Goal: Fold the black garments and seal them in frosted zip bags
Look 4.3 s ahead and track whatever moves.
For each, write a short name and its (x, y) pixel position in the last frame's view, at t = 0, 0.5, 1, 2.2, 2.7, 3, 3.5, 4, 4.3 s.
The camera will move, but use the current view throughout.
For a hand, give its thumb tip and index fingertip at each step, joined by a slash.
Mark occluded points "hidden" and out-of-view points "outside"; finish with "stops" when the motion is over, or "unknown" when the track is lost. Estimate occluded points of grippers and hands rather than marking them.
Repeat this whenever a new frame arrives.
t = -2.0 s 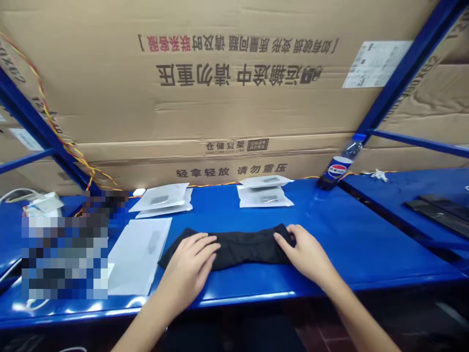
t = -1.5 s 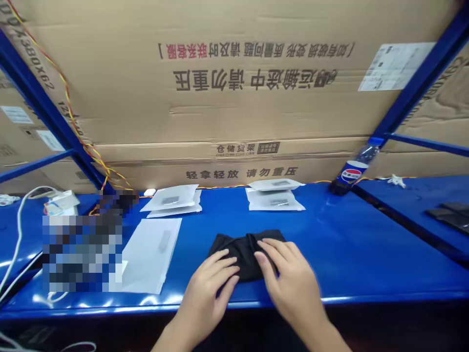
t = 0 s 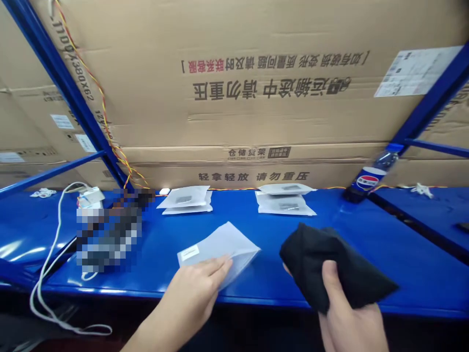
black garment: (331, 269) (246, 279) hidden hidden hidden hidden hidden hidden hidden
frosted zip bag: (221, 252) (234, 243) (228, 241) (227, 248) (221, 255) (224, 250) (233, 199) (237, 197) (237, 197)
frosted zip bag: (185, 197) (185, 197) (185, 197) (185, 197) (185, 197) (185, 197) (185, 197) (190, 200) (211, 246)
left hand: (210, 280)/(240, 265) (227, 280)/(257, 247) (219, 255)/(238, 248) (206, 277)/(215, 280) (198, 278)/(204, 284) (207, 266)/(210, 272) (208, 251)/(211, 247) (206, 210)/(205, 216) (233, 271)/(240, 268)
right hand: (306, 277)/(318, 248) (250, 260)/(236, 247) unknown

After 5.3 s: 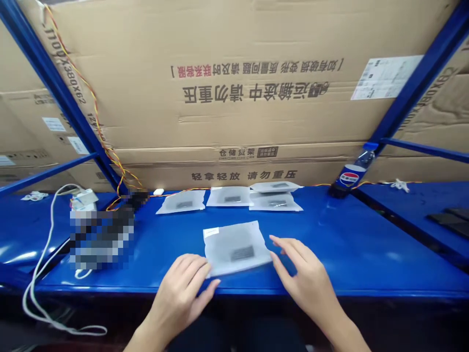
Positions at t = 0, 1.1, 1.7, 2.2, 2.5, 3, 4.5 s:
frosted zip bag: (236, 247) (222, 252) (221, 264) (180, 248) (149, 244) stops
black garment: hidden hidden hidden (237, 247) (245, 245) (251, 245) (243, 259)
left hand: (214, 273)/(216, 269) (240, 260)/(241, 277) (199, 241)/(197, 250) (174, 237)/(170, 229) (231, 245)/(234, 238) (223, 248)/(225, 237) (227, 214)/(224, 219)
right hand: (276, 252)/(269, 240) (229, 239)/(233, 243) (224, 239)/(237, 240) (226, 250)/(236, 238) (259, 234)/(259, 236) (263, 242)/(265, 232) (276, 214)/(274, 216)

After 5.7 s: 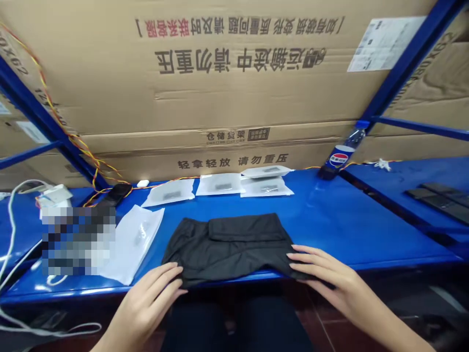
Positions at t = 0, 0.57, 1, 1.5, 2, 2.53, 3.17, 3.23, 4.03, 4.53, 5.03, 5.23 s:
frosted zip bag: (134, 242) (134, 242) (134, 242) (134, 242) (134, 242) (126, 239) (181, 239) (192, 235) (209, 232) (220, 240) (216, 246) (223, 246)
black garment: (231, 248) (232, 238) (235, 236) (235, 242) (245, 239) (226, 246) (308, 244) (321, 240) (219, 257) (215, 251) hidden hidden
left hand: (179, 289)/(185, 283) (181, 227)/(180, 227) (214, 243)/(220, 238) (218, 258)/(224, 250) (215, 266)/(224, 258) (153, 242)/(148, 228) (174, 262)/(193, 254) (183, 262)/(204, 250) (209, 268)/(243, 235) (199, 272)/(205, 266) (179, 263)/(187, 255) (193, 267)/(202, 266)
right hand: (303, 277)/(289, 272) (284, 220)/(280, 218) (278, 220)/(282, 223) (248, 230)/(252, 231) (272, 220)/(279, 225) (214, 260)/(219, 225) (293, 242)/(294, 222) (310, 237)/(316, 221) (220, 239)/(210, 231) (228, 245)/(222, 236) (237, 270)/(239, 265) (217, 279)/(216, 263)

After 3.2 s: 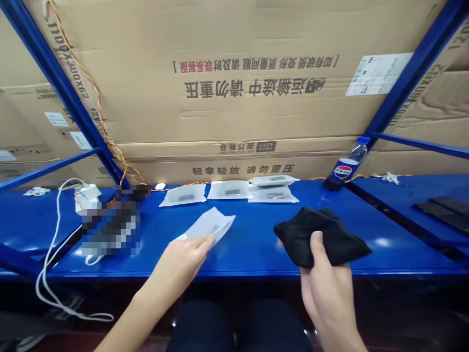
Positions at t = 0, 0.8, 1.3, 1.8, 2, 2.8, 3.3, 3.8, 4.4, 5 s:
frosted zip bag: (207, 230) (223, 226) (231, 236) (229, 238) (235, 236) (218, 236) (228, 183) stops
black garment: (321, 238) (229, 253) (225, 248) hidden hidden hidden hidden hidden hidden hidden
frosted zip bag: (184, 196) (184, 196) (184, 196) (184, 196) (184, 196) (184, 196) (184, 196) (191, 214) (227, 234) (227, 232)
left hand: (199, 251)/(217, 243) (222, 257)/(252, 230) (213, 261)/(218, 256) (197, 251)/(204, 243) (209, 254)/(217, 253) (201, 252)/(205, 260) (201, 223)/(204, 222) (214, 220)/(215, 223) (214, 258)/(218, 263) (224, 257)/(219, 258)
right hand: (310, 232)/(317, 223) (230, 237)/(221, 230) (237, 243)/(232, 234) (247, 259)/(248, 256) (230, 263)/(229, 251) (240, 241)/(229, 225) (227, 195)/(222, 185) (217, 209)/(221, 226) (260, 235)/(264, 242) (258, 221)/(264, 236)

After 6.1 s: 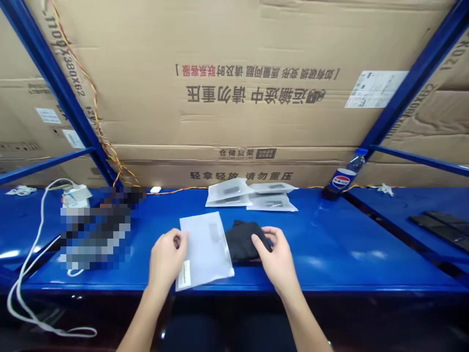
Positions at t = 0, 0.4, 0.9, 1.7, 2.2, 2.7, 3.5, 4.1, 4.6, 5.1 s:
frosted zip bag: (204, 249) (177, 240) (155, 229) stops
black garment: (247, 242) (239, 237) (267, 238) (243, 236) (246, 256) (239, 251) stops
left hand: (185, 233)/(183, 248) (196, 233)/(196, 228) (238, 251)/(245, 240) (209, 226)/(206, 231) (203, 270)/(203, 269) (228, 211)/(223, 217) (227, 209)/(223, 210) stops
right hand: (252, 234)/(257, 233) (222, 248)/(232, 229) (288, 231)/(297, 227) (278, 223)/(282, 223) (305, 263)/(303, 260) (267, 209)/(270, 213) (259, 205)/(266, 211) (259, 201)/(273, 211) (257, 208)/(266, 215) (258, 209)/(268, 214)

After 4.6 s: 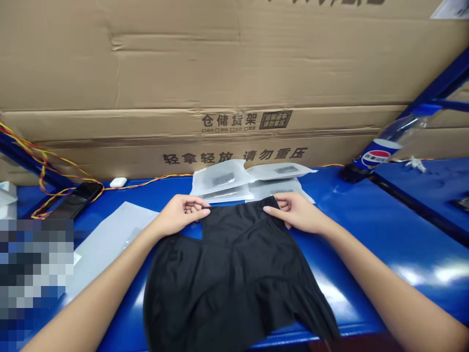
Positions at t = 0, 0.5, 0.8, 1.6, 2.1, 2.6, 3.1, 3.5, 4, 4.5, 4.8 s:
black garment: (236, 272) (238, 274) (237, 274) (237, 274) (237, 275) (237, 277) (239, 292) (246, 321) (238, 285) (227, 303) (239, 295)
left hand: (213, 213)/(210, 210) (214, 214)/(210, 211) (214, 215)/(210, 211) (213, 214)/(210, 211) (213, 214)/(210, 211) (214, 214)/(209, 210) outside/(208, 317) outside/(155, 341) (196, 328)/(226, 306) outside/(234, 333) outside/(204, 331)
right hand: (262, 209)/(273, 216) (263, 210)/(276, 214) (264, 208)/(279, 214) (265, 213)/(287, 213) (265, 211)/(284, 213) (268, 207)/(278, 211) (324, 323)/(304, 277) (352, 312)/(331, 285) (304, 256)/(310, 258) (269, 302)/(264, 281) (282, 271)/(292, 277)

